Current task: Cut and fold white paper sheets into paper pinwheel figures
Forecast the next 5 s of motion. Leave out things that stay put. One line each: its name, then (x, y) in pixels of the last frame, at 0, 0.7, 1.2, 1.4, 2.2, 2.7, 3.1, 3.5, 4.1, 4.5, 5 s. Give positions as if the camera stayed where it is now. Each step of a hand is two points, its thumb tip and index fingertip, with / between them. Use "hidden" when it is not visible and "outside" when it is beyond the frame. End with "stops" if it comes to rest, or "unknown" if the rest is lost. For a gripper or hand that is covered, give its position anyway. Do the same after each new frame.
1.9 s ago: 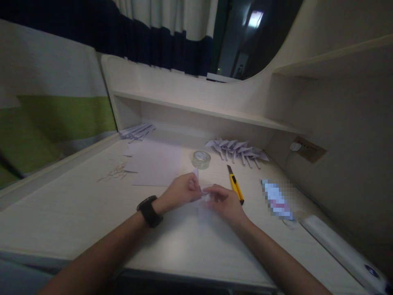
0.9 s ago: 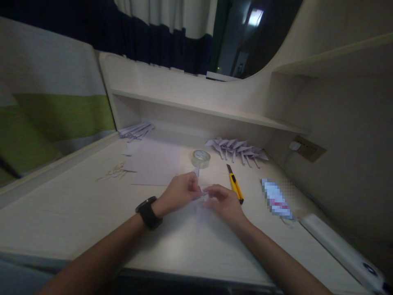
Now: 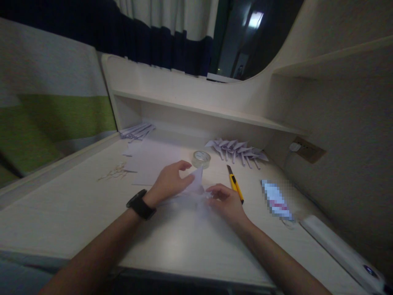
white paper pinwheel: (198, 193) (199, 196) (197, 195) (198, 194) (196, 192) (196, 192) (195, 192) (197, 192) (197, 200) (195, 204) (196, 199)
left hand: (193, 175)/(192, 168) (197, 183)/(204, 183) (193, 169)/(191, 177) (196, 172)/(194, 172) (194, 181)/(195, 175) (193, 182)/(202, 181) (191, 179)/(193, 172) (195, 186)/(192, 191) unknown
right hand: (204, 201)/(206, 192) (212, 208)/(202, 200) (209, 208)/(211, 206) (208, 207)/(210, 204) (197, 212)/(198, 202) (199, 204)/(199, 197) (198, 203)/(198, 198) (198, 201)/(197, 197) (201, 188)/(198, 184) (205, 193)/(199, 178) (205, 189)/(201, 189)

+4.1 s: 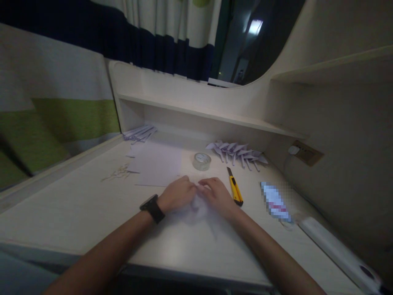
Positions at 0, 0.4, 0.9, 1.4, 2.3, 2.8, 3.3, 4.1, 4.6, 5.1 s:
white paper pinwheel: (197, 201) (196, 204) (196, 199) (199, 185) (202, 185) (203, 183) (201, 179) (200, 177) (200, 184) (201, 190)
right hand: (202, 189)/(199, 185) (205, 194)/(200, 179) (205, 190)/(202, 190) (215, 179)/(211, 177) (219, 177)/(216, 174) (220, 178)/(217, 173) (222, 183)/(216, 177) (216, 186)/(211, 179) (211, 184)/(208, 178) (208, 190)/(207, 185)

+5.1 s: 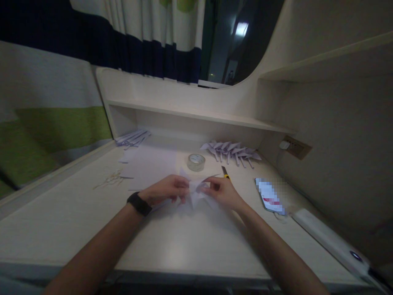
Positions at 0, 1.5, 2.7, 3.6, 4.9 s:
right hand: (202, 189)/(201, 185) (204, 195)/(201, 194) (206, 191)/(207, 197) (206, 192)/(206, 199) (206, 196)/(206, 201)

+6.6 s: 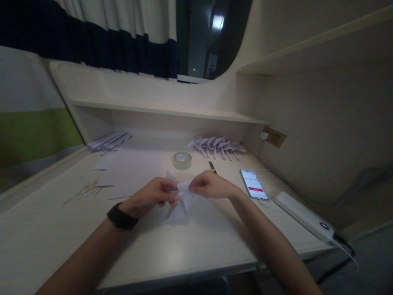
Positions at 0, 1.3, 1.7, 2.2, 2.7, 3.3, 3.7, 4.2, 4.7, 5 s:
white paper pinwheel: (182, 193) (183, 192) (183, 193) (182, 192) (183, 191) (182, 190) (182, 186) (183, 184) (182, 182) (175, 168)
left hand: (183, 197)/(180, 201) (182, 201)/(181, 201) (183, 200)/(181, 201) (182, 200)/(180, 200) (183, 199)/(180, 200) (183, 199)/(180, 201) (183, 193)/(181, 196) (182, 190)/(183, 190) (183, 190)/(182, 190) (180, 176)/(178, 175)
right hand: (194, 191)/(191, 195) (193, 191)/(194, 199) (193, 192)/(196, 199) (193, 192)/(193, 197) (192, 190)/(194, 196) (192, 190)/(192, 195) (191, 186)/(189, 188) (194, 180)/(195, 186) (194, 178)/(191, 176) (189, 176)/(190, 183)

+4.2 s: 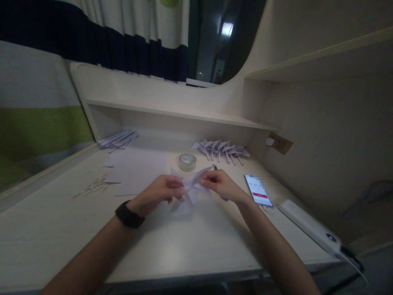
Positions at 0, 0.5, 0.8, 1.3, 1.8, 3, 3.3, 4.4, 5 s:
white paper pinwheel: (189, 185) (188, 183) (181, 169) (184, 167) (190, 164) (188, 197) stops
left hand: (188, 191)/(188, 191) (189, 191)/(188, 191) (186, 177)/(184, 176) (189, 179)/(189, 175) (190, 178)/(193, 170) (179, 193)/(177, 198) (182, 194)/(181, 200) (184, 196)/(181, 207) (185, 196)/(184, 206)
right hand: (200, 182)/(201, 188) (200, 180)/(197, 177) (195, 178)/(195, 185) (190, 175)/(187, 180) (197, 169)/(196, 175) (198, 191)/(202, 192) (196, 202)/(198, 193) (193, 199)/(196, 190) (193, 198)/(197, 190)

